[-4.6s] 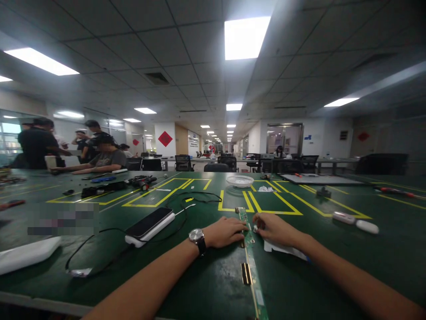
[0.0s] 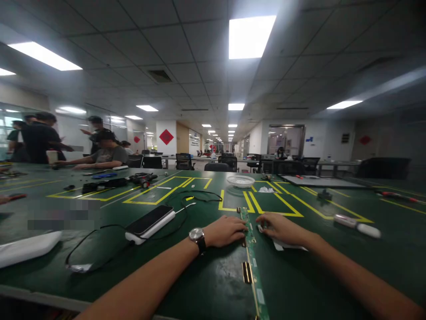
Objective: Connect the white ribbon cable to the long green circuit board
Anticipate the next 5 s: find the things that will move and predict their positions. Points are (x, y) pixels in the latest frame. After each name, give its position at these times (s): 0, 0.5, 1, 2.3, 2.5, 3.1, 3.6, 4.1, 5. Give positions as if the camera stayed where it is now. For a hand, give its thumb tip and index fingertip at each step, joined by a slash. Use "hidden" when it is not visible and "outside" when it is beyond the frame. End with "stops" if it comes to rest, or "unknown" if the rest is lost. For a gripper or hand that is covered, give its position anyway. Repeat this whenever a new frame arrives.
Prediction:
long green circuit board: (252, 255) (251, 253) (249, 254) (255, 223) (255, 221) (253, 223) (252, 248) (253, 252) (253, 253)
white ribbon cable: (285, 247) (278, 248) (272, 244) (292, 246) (292, 246) (292, 246) (292, 246) (291, 249) (282, 252)
right hand: (262, 229)/(255, 224) (256, 229)/(252, 221) (254, 228)/(249, 225) (265, 219)/(263, 218) (265, 221)/(263, 218) (263, 223)/(259, 219) (259, 228)/(251, 227) (269, 233)/(263, 228) (259, 232)/(252, 225)

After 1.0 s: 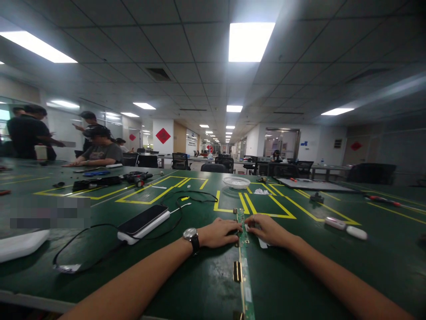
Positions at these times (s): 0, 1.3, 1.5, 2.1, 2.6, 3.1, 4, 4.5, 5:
long green circuit board: (244, 255) (250, 224) (249, 223) (248, 224) (246, 249) (247, 253) (247, 253) (244, 254) (244, 252)
white ribbon cable: (266, 245) (285, 247) (285, 247) (285, 247) (285, 247) (284, 250) (275, 253) (272, 250) (272, 248)
right hand: (249, 229)/(244, 226) (260, 220)/(258, 219) (260, 222)/(257, 219) (258, 225)/(254, 221) (254, 229)/(246, 228) (263, 234)/(257, 229) (253, 234)/(247, 226) (251, 234)/(248, 231) (250, 233)/(251, 234)

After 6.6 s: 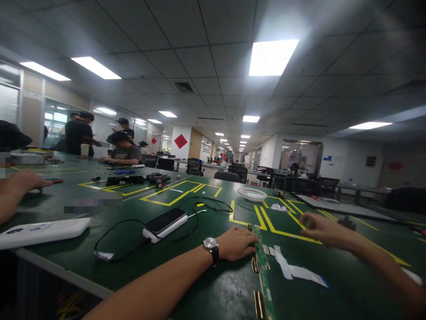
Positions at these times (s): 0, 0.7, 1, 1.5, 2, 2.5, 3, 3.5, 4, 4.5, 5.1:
long green circuit board: (263, 268) (263, 270) (258, 248) (264, 244) (267, 244) (269, 244) (260, 245) (263, 278) (263, 279) (264, 279) (260, 278)
white ribbon cable: (298, 272) (298, 272) (298, 272) (298, 272) (298, 272) (318, 292) (319, 292) (319, 292) (312, 290) (299, 285) (296, 282)
left hand: (256, 252)/(261, 245) (253, 233)/(255, 229) (252, 233)/(254, 229) (255, 251)/(262, 240) (254, 250)/(261, 244) (254, 251)/(260, 244) (256, 243)/(259, 238) (257, 260)/(267, 243) (259, 260)/(263, 249) stops
right hand: (303, 237)/(296, 229) (270, 248)/(253, 244) (282, 243)/(274, 242) (275, 245)/(273, 240) (280, 256)/(272, 239) (294, 269)/(278, 241) (274, 249)/(267, 244) (270, 253)/(264, 251) (283, 265)/(275, 254) (273, 259)/(264, 247) (270, 258)/(263, 249)

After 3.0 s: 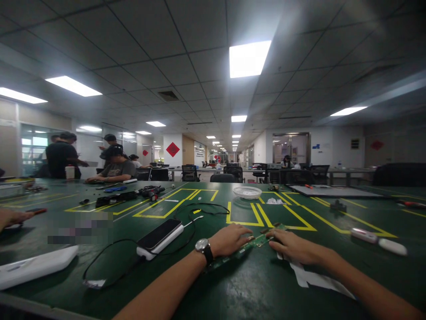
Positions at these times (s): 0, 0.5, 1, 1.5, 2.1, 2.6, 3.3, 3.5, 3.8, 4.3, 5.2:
long green circuit board: (256, 242) (261, 274) (263, 275) (263, 275) (259, 274) (256, 268) (260, 235) (260, 234) (260, 234) (260, 234) (269, 263)
white ribbon cable: (315, 279) (315, 279) (308, 277) (295, 275) (292, 272) (293, 271) (291, 262) (291, 262) (298, 269) (304, 276) (307, 278)
left hand: (251, 241)/(255, 235) (254, 257)/(263, 239) (256, 257)/(260, 246) (256, 257)/(259, 245) (255, 257)/(260, 246) (255, 255)/(261, 244) (248, 239)/(251, 234) (248, 245)/(250, 239) (249, 246)/(251, 240) (249, 245)/(250, 238) (256, 251)/(260, 240)
right hand: (269, 243)/(264, 239) (265, 248)/(260, 247) (280, 258)/(272, 248) (270, 254)/(261, 243) (267, 253)/(260, 246) (265, 248)/(262, 247) (277, 236)/(282, 238) (278, 241)/(280, 236) (280, 250)/(279, 233) (276, 234)/(275, 233) (273, 244)/(271, 241)

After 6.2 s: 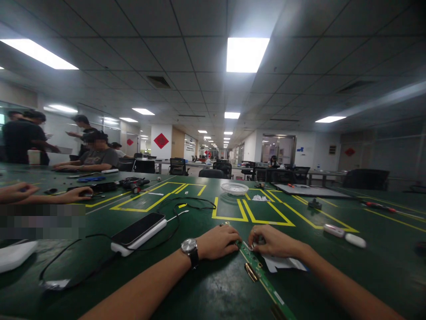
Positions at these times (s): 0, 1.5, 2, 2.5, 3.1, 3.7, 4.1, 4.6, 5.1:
long green circuit board: (254, 262) (237, 234) (243, 229) (245, 231) (243, 232) (247, 254) (251, 259) (253, 262) (254, 263)
white ribbon cable: (280, 263) (275, 256) (275, 256) (289, 271) (289, 271) (289, 271) (293, 273) (290, 267) (287, 267)
left hand: (239, 249)/(244, 244) (228, 223)/(232, 222) (231, 238)/(234, 231) (232, 243)/(234, 235) (233, 234)/(234, 230) (235, 243)/(238, 237) (238, 249)/(245, 242) (239, 252)/(247, 245) (239, 252)/(246, 245)
right hand: (255, 250)/(250, 247) (266, 228)/(265, 233) (262, 234)/(259, 225) (269, 250)/(261, 226) (258, 237)/(255, 232) (250, 244)/(249, 243) (271, 243)/(269, 238) (265, 249)/(254, 240) (263, 247)/(255, 236)

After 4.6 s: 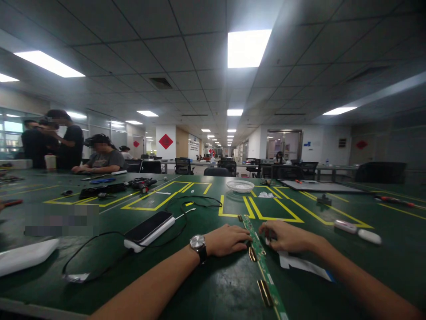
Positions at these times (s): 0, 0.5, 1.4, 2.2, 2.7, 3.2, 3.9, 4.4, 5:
white ribbon cable: (300, 264) (297, 264) (289, 262) (286, 261) (288, 257) (288, 257) (287, 261) (287, 257) (279, 253)
right hand: (273, 246)/(262, 237) (272, 244)/(263, 233) (266, 241)/(258, 231) (265, 240)/(258, 232) (264, 240)/(256, 234) (264, 240)/(256, 232) (265, 241)/(259, 233) (262, 239)/(255, 230) (260, 238)/(255, 235)

